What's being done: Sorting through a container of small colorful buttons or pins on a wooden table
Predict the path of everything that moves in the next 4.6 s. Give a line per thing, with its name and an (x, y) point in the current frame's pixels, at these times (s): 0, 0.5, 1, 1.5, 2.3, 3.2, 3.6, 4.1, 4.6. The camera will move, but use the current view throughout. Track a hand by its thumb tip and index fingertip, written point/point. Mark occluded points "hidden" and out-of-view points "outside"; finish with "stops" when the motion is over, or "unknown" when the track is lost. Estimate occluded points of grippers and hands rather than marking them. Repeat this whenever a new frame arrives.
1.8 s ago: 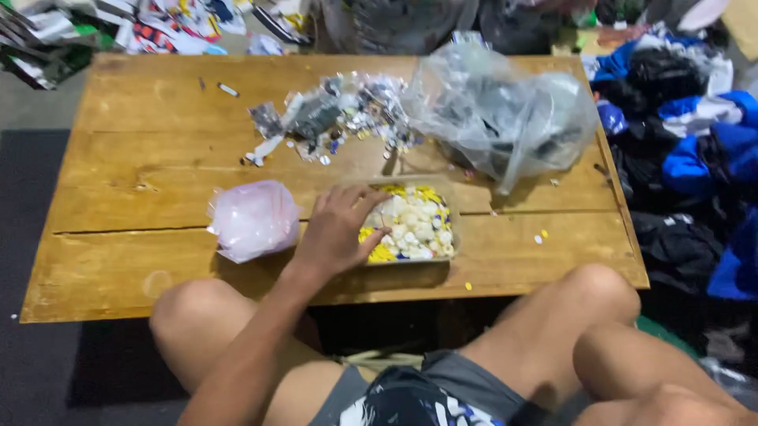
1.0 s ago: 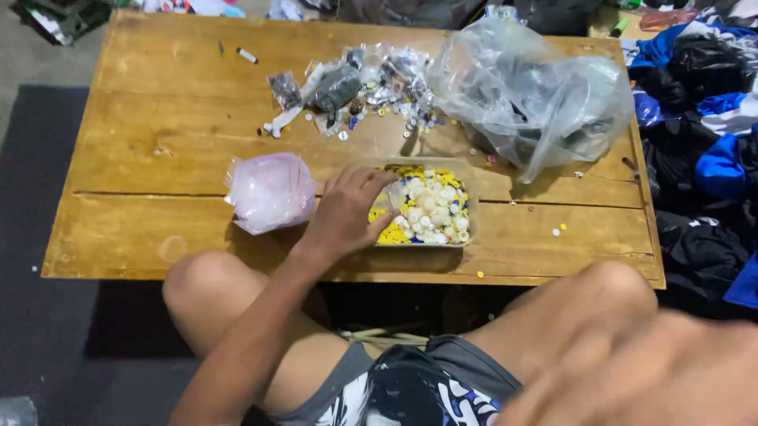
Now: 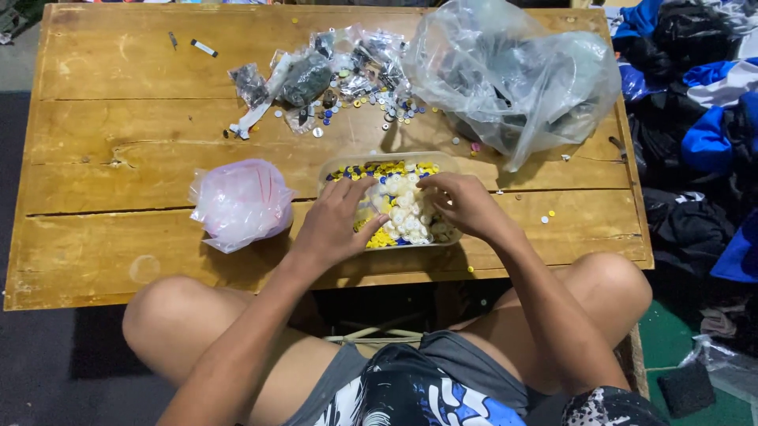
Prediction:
small clear zip bag: (368, 205) (367, 199) (359, 195) (361, 198) (355, 196) (361, 196) (358, 193) (359, 198) (363, 207)
left hand: (381, 216)/(375, 179) (376, 212)/(368, 178) (369, 209)/(361, 173) (377, 211)/(368, 177) (372, 201)/(364, 180) (382, 199)/(380, 182) (376, 198)/(374, 183) (380, 204)/(377, 187) (389, 217)/(381, 191)
right hand: (429, 200)/(418, 185) (381, 242)/(380, 194) (392, 211)/(381, 189) (404, 233)/(397, 186) (395, 209)/(379, 187) (378, 221)/(384, 178) (387, 206)/(391, 190) (406, 204)/(399, 195) (411, 206)/(411, 196)

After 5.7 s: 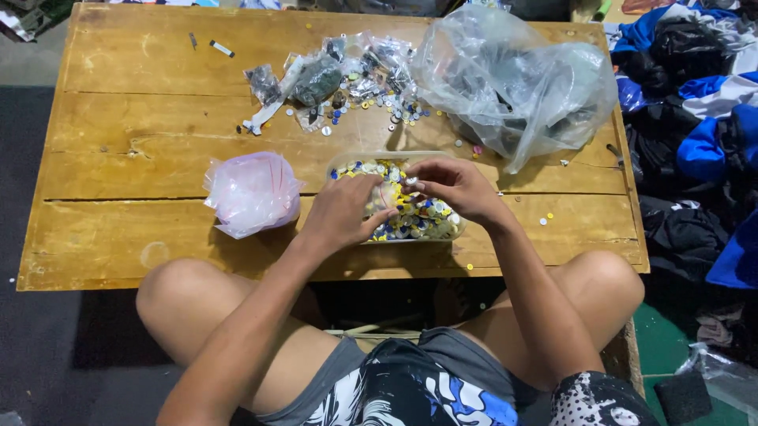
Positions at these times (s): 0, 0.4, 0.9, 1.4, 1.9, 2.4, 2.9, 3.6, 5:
small clear zip bag: (380, 198) (382, 193) (380, 191) (377, 188) (377, 191) (375, 190) (382, 201) (399, 203) (397, 200)
left hand: (391, 213)/(381, 181) (394, 205)/(384, 175) (393, 199)/(385, 175) (390, 198)/(373, 169) (388, 199)/(373, 170) (388, 199)/(371, 171) (396, 208)/(379, 184) (411, 215)/(393, 192) (404, 212)/(389, 189)
right hand: (417, 188)/(407, 173) (412, 186)/(406, 178) (415, 181)/(411, 172) (414, 194)/(400, 178) (416, 187)/(410, 180) (423, 169)/(412, 164) (421, 190)/(409, 176) (430, 192)/(420, 173) (419, 185)/(417, 170)

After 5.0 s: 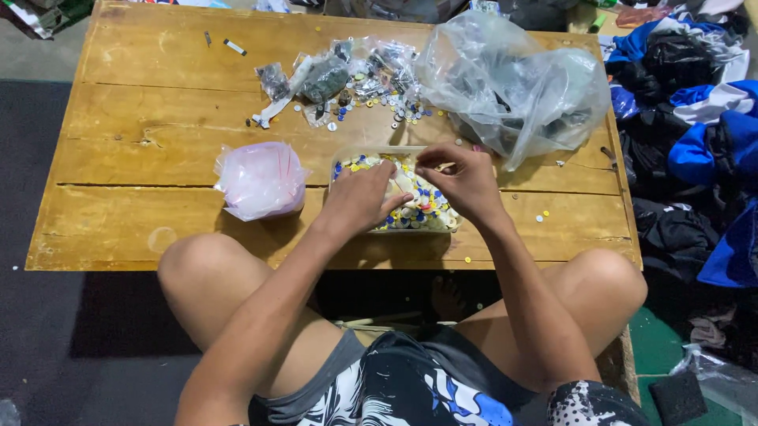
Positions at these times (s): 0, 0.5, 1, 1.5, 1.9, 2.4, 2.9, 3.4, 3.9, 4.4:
small clear zip bag: (399, 185) (400, 188) (389, 194) (383, 189) (377, 186) (379, 189) (389, 193) (396, 198) (394, 187) (396, 181)
left hand: (406, 195)/(391, 174) (406, 199)/(392, 180) (400, 204)/(388, 181) (393, 202)/(380, 170) (385, 199)/(377, 167) (385, 203)/(380, 172) (395, 206)/(387, 178) (409, 207)/(402, 184) (412, 195)/(400, 183) (411, 196)/(402, 174)
right hand: (421, 170)/(419, 155) (417, 175)/(412, 165) (416, 189)/(418, 165) (420, 171)/(412, 162) (427, 164)/(411, 151) (410, 176)/(406, 162) (415, 180)/(412, 172) (415, 182)/(406, 176) (422, 189)/(410, 180) (413, 175)/(411, 160)

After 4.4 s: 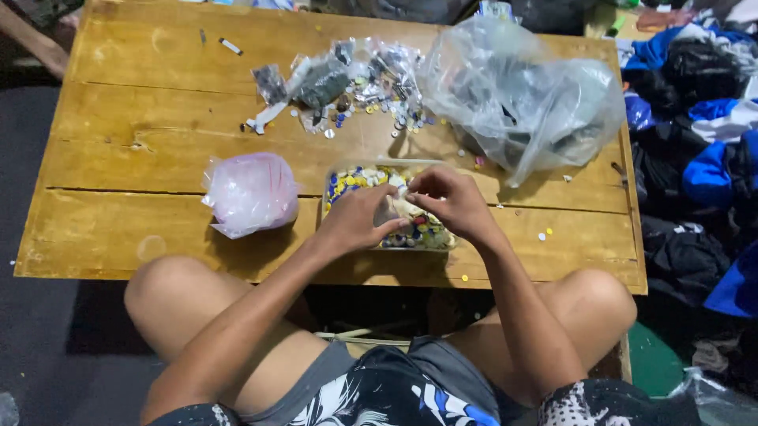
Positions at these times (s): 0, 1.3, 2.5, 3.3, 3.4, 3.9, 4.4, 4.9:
small clear zip bag: (392, 209) (407, 218) (400, 210) (393, 199) (392, 197) (376, 203) (375, 206) (382, 210)
left hand: (407, 226)/(399, 202) (421, 235)/(413, 208) (412, 229)/(399, 201) (397, 217)/(384, 194) (396, 214)/(384, 190) (384, 215)/(372, 189) (384, 220)/(373, 189) (389, 224)/(382, 194)

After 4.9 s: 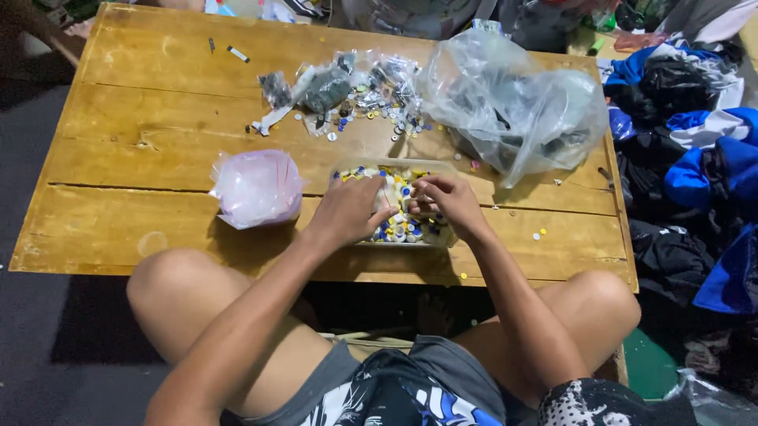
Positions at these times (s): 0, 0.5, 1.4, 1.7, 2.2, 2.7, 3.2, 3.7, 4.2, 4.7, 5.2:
small clear zip bag: (385, 198) (404, 195) (411, 205) (407, 207) (396, 205) (409, 202) (403, 202) (400, 209) (400, 200) (400, 199) (397, 191)
left hand: (392, 211)/(385, 183) (409, 210)/(397, 187) (413, 219)/(404, 200) (409, 221)/(400, 200) (402, 222)/(392, 196) (389, 226)/(402, 190) (387, 218)/(399, 182) (393, 223)/(403, 198) (394, 215)/(404, 194) (405, 218)/(405, 180) (405, 204)/(401, 174)
right hand: (413, 190)/(409, 183) (427, 197)/(420, 177) (434, 200)/(419, 195) (443, 198)/(423, 184) (424, 201)/(419, 186) (438, 194)/(423, 179) (423, 189)/(423, 173) (418, 198)/(414, 188) (411, 198)/(409, 193) (416, 193)/(412, 183) (565, 348)/(571, 315)

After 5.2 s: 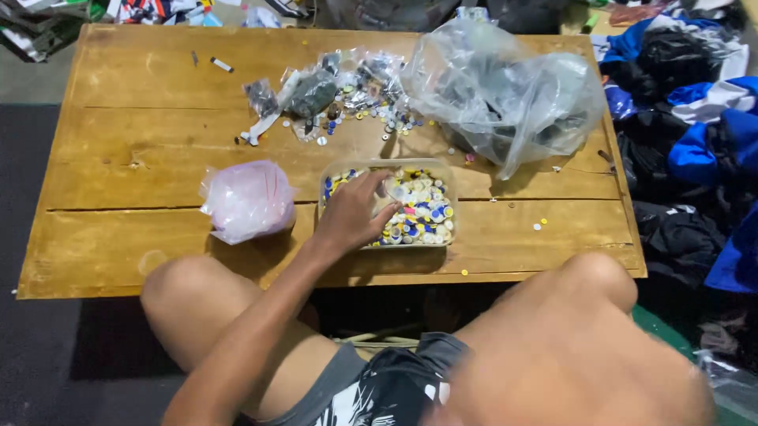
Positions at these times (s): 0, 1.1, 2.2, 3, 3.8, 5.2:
small clear zip bag: (390, 194) (389, 193) (369, 196) (363, 193) (375, 201) (357, 182)
left hand: (399, 207)/(392, 177) (394, 216)/(393, 183) (377, 209)/(373, 171) (370, 207)/(369, 166) (377, 218)/(377, 180) (365, 197)/(361, 163)
right hand: (576, 340)/(579, 305) (594, 344)/(568, 326) (398, 214)/(401, 182) (396, 233)/(391, 182) (406, 210)/(385, 185) (397, 215)/(386, 179)

